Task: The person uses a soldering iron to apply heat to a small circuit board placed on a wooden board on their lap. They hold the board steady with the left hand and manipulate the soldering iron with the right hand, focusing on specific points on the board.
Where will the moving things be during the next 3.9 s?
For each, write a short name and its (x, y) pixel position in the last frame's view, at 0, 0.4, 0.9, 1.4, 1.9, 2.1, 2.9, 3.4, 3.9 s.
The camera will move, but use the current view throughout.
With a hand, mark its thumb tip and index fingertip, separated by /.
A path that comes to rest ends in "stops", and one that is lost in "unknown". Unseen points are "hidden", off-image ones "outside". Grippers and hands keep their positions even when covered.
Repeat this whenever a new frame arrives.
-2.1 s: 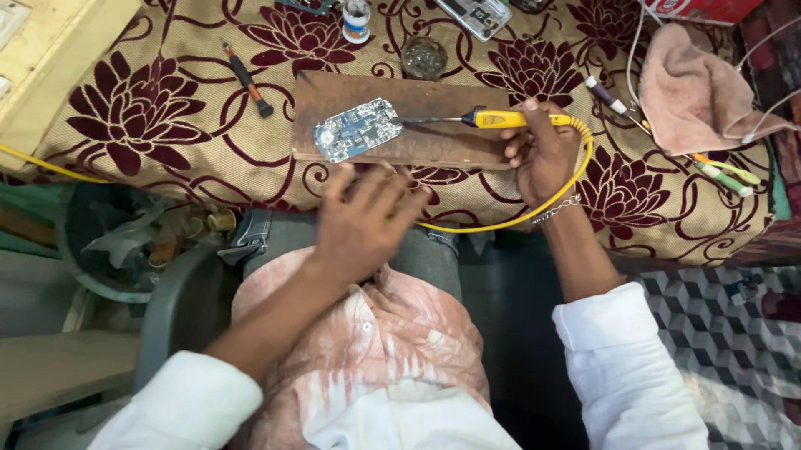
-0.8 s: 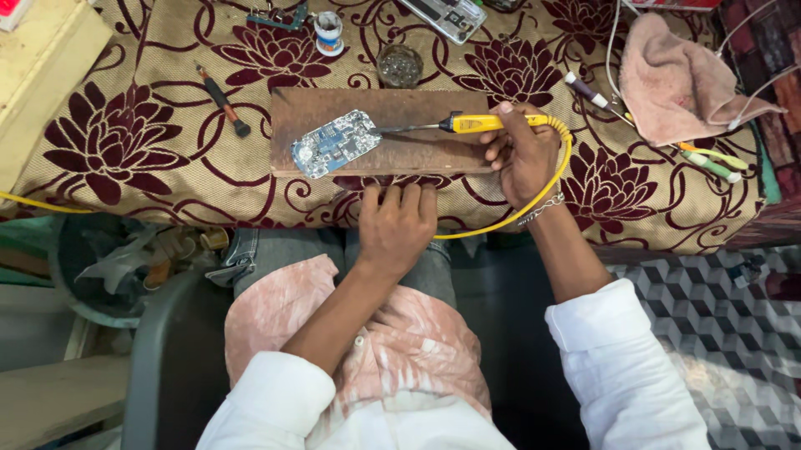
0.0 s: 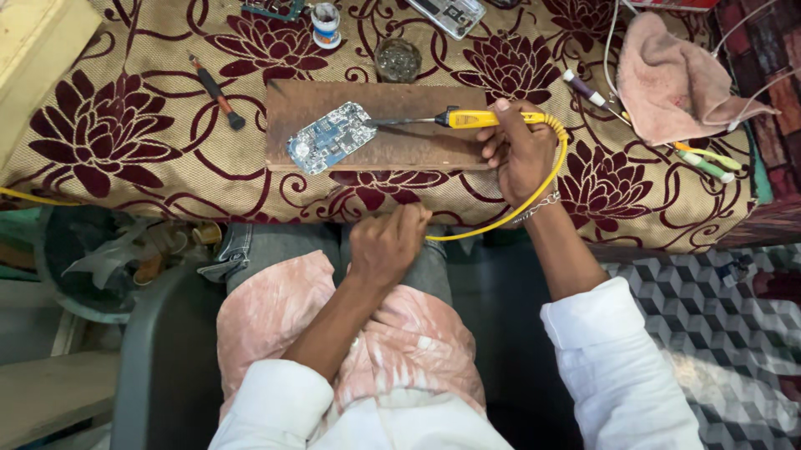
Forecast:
left hand: (427, 211)/(413, 221) (424, 192)/(420, 181) (422, 199)/(422, 184) (426, 188)/(417, 191) (373, 193)/(369, 190) (348, 186)/(344, 178) (356, 186)/(357, 170) (353, 191)/(354, 186) (351, 184)/(347, 181)

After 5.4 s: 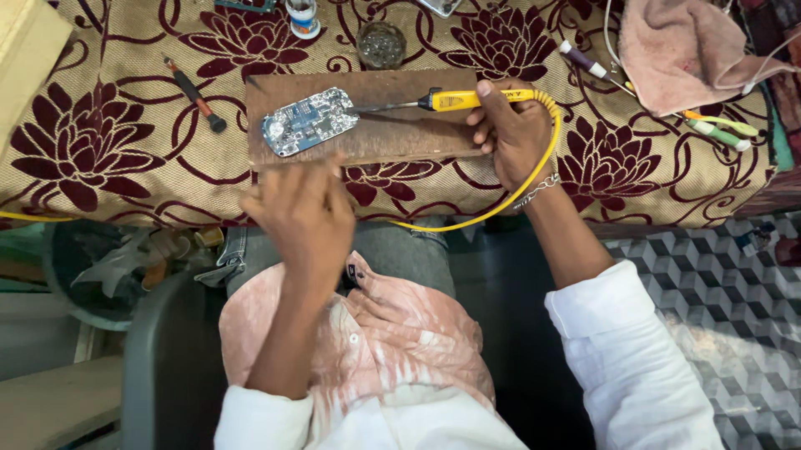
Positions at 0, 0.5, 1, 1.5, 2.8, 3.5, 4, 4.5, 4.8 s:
small blue circuit board: (310, 121) (310, 121) (310, 121) (310, 121) (326, 105) (314, 111) stops
left hand: (335, 174)/(339, 159) (367, 180)/(360, 165) (366, 173)/(363, 156) (373, 170)/(372, 164) (304, 117)/(297, 100) (323, 142)/(291, 103) (319, 176)/(290, 140) (315, 178)/(288, 143) unknown

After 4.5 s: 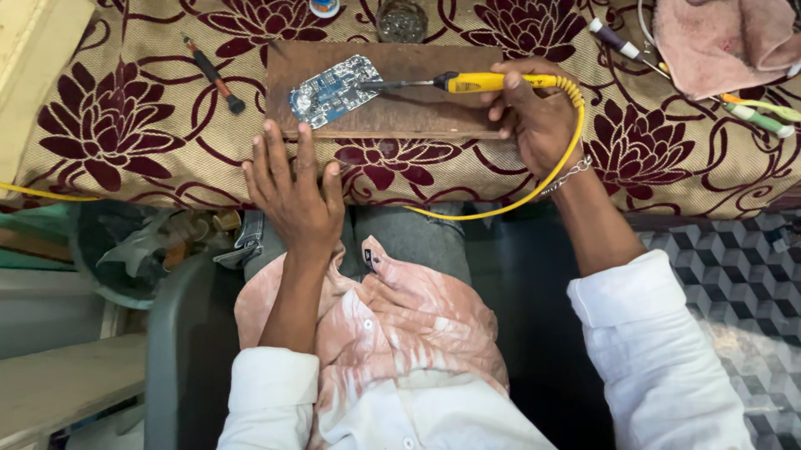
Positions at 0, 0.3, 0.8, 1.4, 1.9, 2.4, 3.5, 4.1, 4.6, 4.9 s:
right hand: (514, 74)/(499, 71) (519, 73)/(500, 71) (513, 77)/(495, 72) (517, 78)/(496, 72) (516, 78)/(496, 71) (519, 75)/(498, 72) (535, 65)/(507, 67) (532, 65)/(504, 68) (527, 67)/(499, 73) (522, 69)/(495, 77)

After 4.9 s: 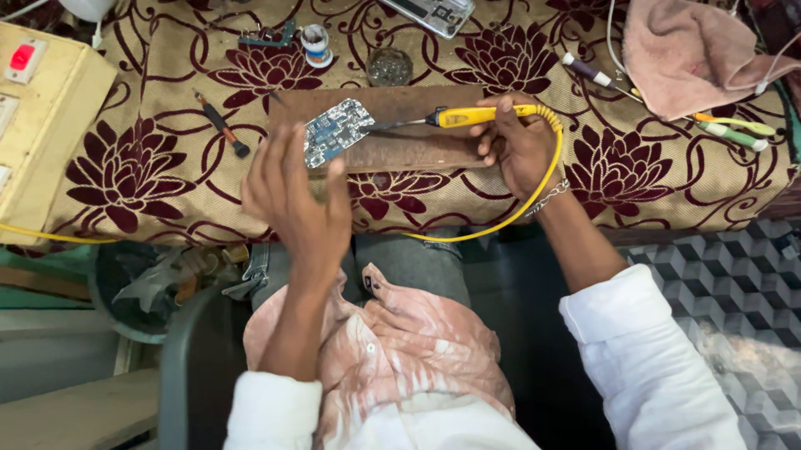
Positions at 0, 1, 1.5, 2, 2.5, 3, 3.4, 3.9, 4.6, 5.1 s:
small blue circuit board: (334, 131) (324, 149) (340, 149) (344, 147) (348, 141) stops
left hand: (343, 167)/(303, 130) (309, 201)/(291, 160) (319, 210)/(306, 158) (324, 209)/(313, 158) (324, 208)/(317, 158) (327, 205)/(319, 156) stops
right hand: (506, 99)/(482, 107) (498, 132)/(484, 123) (490, 115)/(472, 111) (495, 114)/(476, 110) (517, 103)/(491, 103) (520, 96)/(492, 101) (509, 97)/(493, 105) (502, 102)/(492, 108) (497, 110)/(485, 107) (503, 110)/(488, 108)

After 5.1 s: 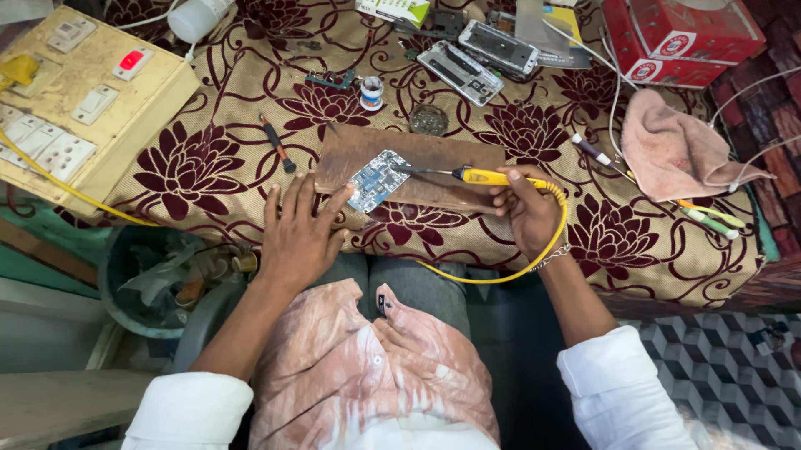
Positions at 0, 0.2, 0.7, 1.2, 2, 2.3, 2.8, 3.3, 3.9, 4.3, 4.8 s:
right hand: (514, 174)/(501, 171) (520, 173)/(502, 172) (527, 173)/(506, 174) (528, 170)/(507, 172) (531, 170)/(507, 174) (529, 170)/(506, 174) (525, 169)/(504, 172) (541, 163)/(510, 170) (531, 162)/(507, 169) (534, 163)/(507, 168) (544, 162)/(509, 165)

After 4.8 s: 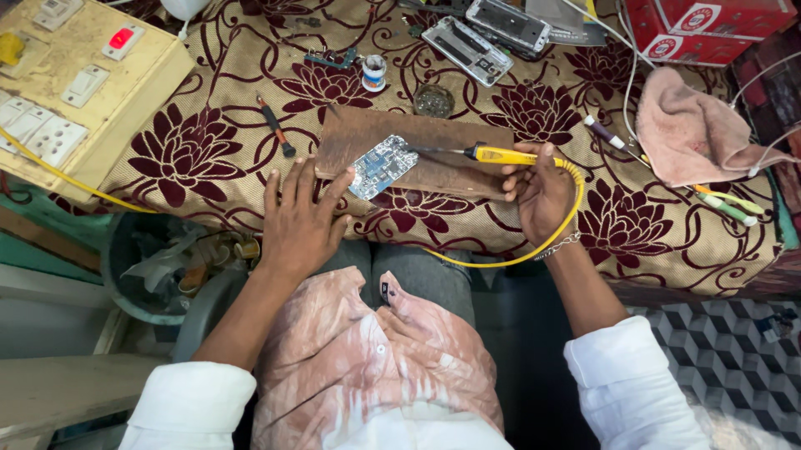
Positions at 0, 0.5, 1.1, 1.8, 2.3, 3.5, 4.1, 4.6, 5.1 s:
left hand: (348, 218)/(349, 168) (348, 218)/(349, 168) (349, 216)/(350, 169) (350, 218)/(349, 167) (351, 223)/(350, 169) (351, 224)/(343, 165) (351, 205)/(343, 164) (340, 203)/(339, 165) (333, 199)/(338, 164)
right hand: (553, 145)/(517, 148) (551, 146)/(516, 150) (543, 148)/(514, 145) (550, 149)/(518, 146) (547, 149)/(513, 149) (543, 152)/(511, 152) (544, 151)/(517, 154) (530, 174)/(511, 165) (532, 178)/(515, 168)

